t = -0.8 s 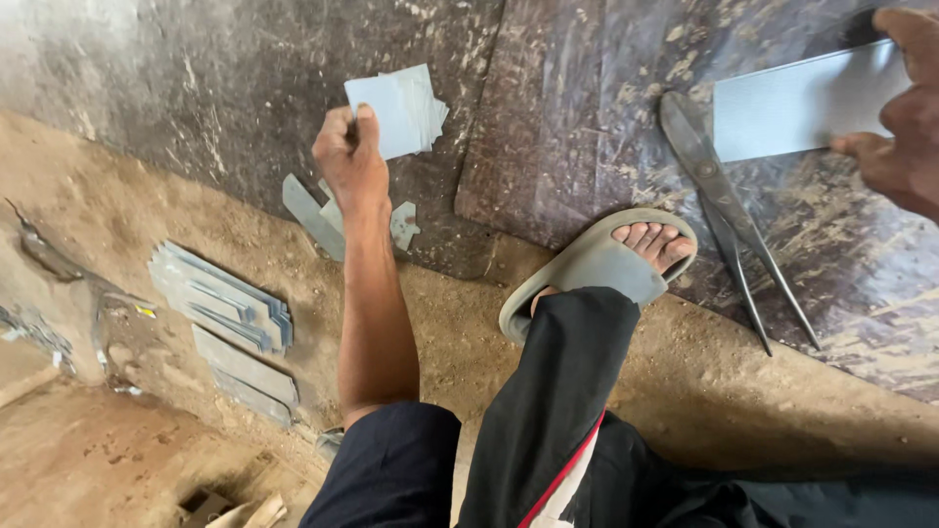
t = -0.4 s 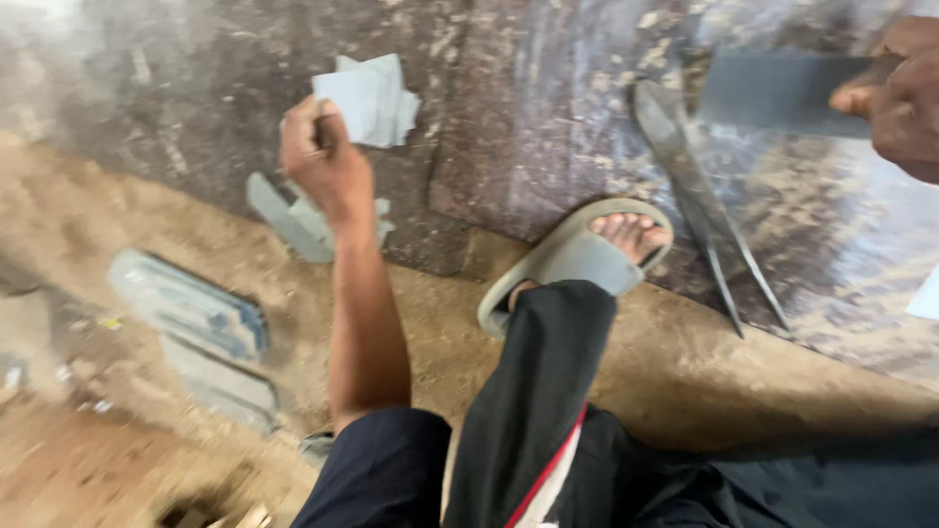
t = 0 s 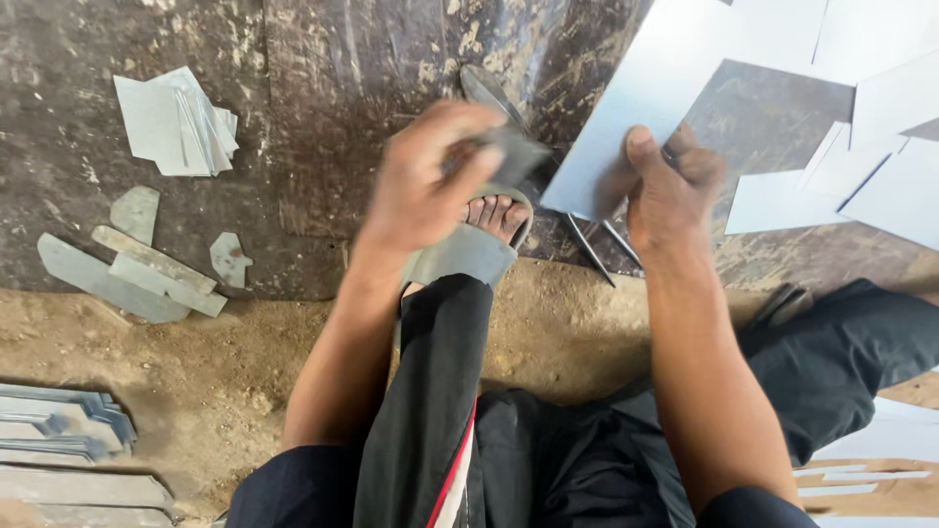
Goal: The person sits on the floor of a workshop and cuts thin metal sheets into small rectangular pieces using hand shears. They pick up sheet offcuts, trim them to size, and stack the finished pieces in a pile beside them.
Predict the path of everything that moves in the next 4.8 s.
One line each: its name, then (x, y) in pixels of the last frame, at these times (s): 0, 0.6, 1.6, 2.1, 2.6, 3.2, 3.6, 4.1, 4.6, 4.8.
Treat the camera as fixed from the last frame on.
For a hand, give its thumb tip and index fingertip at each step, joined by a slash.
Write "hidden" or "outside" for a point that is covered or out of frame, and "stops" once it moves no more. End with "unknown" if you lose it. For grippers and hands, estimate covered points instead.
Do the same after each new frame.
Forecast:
large metal hand shears: (540, 183) (540, 183) (540, 183) (540, 183) (540, 183) (540, 183) (540, 183) (555, 170) (585, 187) (571, 198)
long sheet metal strip: (638, 103) (672, 138) (646, 108) (635, 95) (660, 160) (663, 165) (665, 172) (510, 73) (494, 60) (506, 61)
small rectangular metal piece: (511, 154) (589, 118) hidden hidden (545, 158) (563, 163) (566, 165) (467, 89) (450, 77) (461, 75)
left hand: (485, 148)/(489, 121) (583, 141)/(608, 131) (566, 134)/(579, 131) (566, 138)/(608, 93) (531, 153)/(527, 158) (542, 154)/(540, 149) (548, 155)/(543, 145) (436, 86)/(436, 91) (430, 65)/(429, 75) (442, 59)/(436, 72)
right hand: (639, 131)/(639, 123) (649, 153)/(639, 123) unknown

